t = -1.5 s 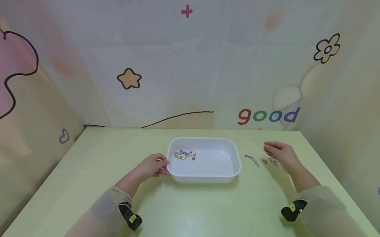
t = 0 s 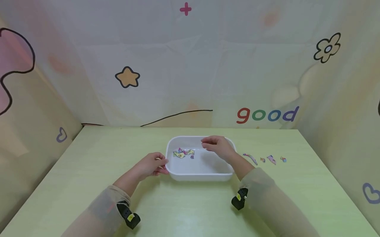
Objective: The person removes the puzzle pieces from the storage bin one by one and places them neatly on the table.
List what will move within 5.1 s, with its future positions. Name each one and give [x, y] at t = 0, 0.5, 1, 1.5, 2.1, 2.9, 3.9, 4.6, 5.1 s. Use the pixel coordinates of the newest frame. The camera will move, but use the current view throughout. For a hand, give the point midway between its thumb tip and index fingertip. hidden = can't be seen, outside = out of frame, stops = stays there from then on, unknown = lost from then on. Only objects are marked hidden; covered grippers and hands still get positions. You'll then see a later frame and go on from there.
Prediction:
small cream puzzle piece: [190, 152] [190, 152] [190, 152] [191, 154] [195, 157] [208, 154] [229, 154] [237, 159] [243, 162]
right hand: [203, 141] [197, 143] [196, 150] [196, 152] [198, 155] [211, 150] [231, 151] [239, 154] [243, 157]

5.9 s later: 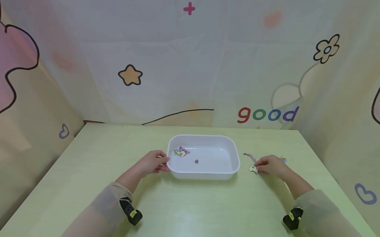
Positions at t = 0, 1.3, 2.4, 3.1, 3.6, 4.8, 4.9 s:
tiny round purple puzzle piece: [197, 161] [197, 161] [197, 161] [197, 160] [201, 156] [243, 152] [246, 153]
right hand: [253, 165] [229, 141] [198, 158] [198, 159] [202, 155] [241, 148] [243, 149]

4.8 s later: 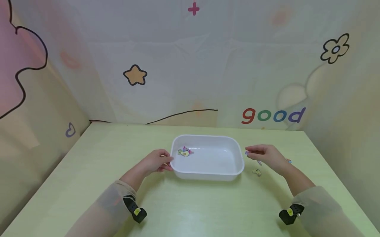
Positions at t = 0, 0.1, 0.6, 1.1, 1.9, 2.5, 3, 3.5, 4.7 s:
tiny round purple puzzle piece: [247, 153] [249, 154] [265, 154] [277, 158] [296, 161] stops
right hand: [245, 149] [247, 150] [263, 150] [273, 153] [291, 158] [295, 157] [275, 141] [242, 134] [192, 147]

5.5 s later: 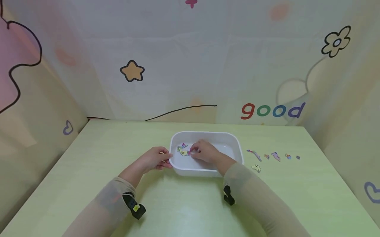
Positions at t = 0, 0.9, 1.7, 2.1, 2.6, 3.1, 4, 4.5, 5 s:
pink and purple puzzle piece: [190, 153] [193, 153] [214, 149] [226, 149] [237, 153] [253, 157] [270, 167] stops
right hand: [192, 152] [196, 151] [215, 149] [227, 147] [238, 150] [251, 154] [267, 166] [267, 166] [259, 153]

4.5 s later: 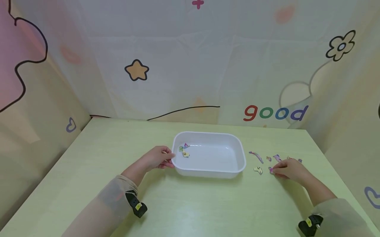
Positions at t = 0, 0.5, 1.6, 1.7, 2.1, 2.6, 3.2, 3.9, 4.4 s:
yellow puzzle piece with thin tip: [186, 155] [186, 155] [186, 155] [186, 155] [186, 155] [186, 155] [190, 153] [218, 151] [233, 149]
right hand: [269, 168] [261, 155] [208, 140] [205, 141] [194, 145] [190, 155] [195, 153] [221, 151] [235, 149]

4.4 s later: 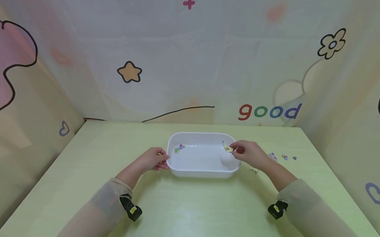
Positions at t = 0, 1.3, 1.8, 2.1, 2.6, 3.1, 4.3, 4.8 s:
yellow puzzle piece with thin tip: [228, 149] [273, 163] [279, 167] [279, 170] stops
right hand: [230, 149] [271, 163] [277, 165] [277, 168] [270, 161] [227, 144] [193, 141] [186, 147]

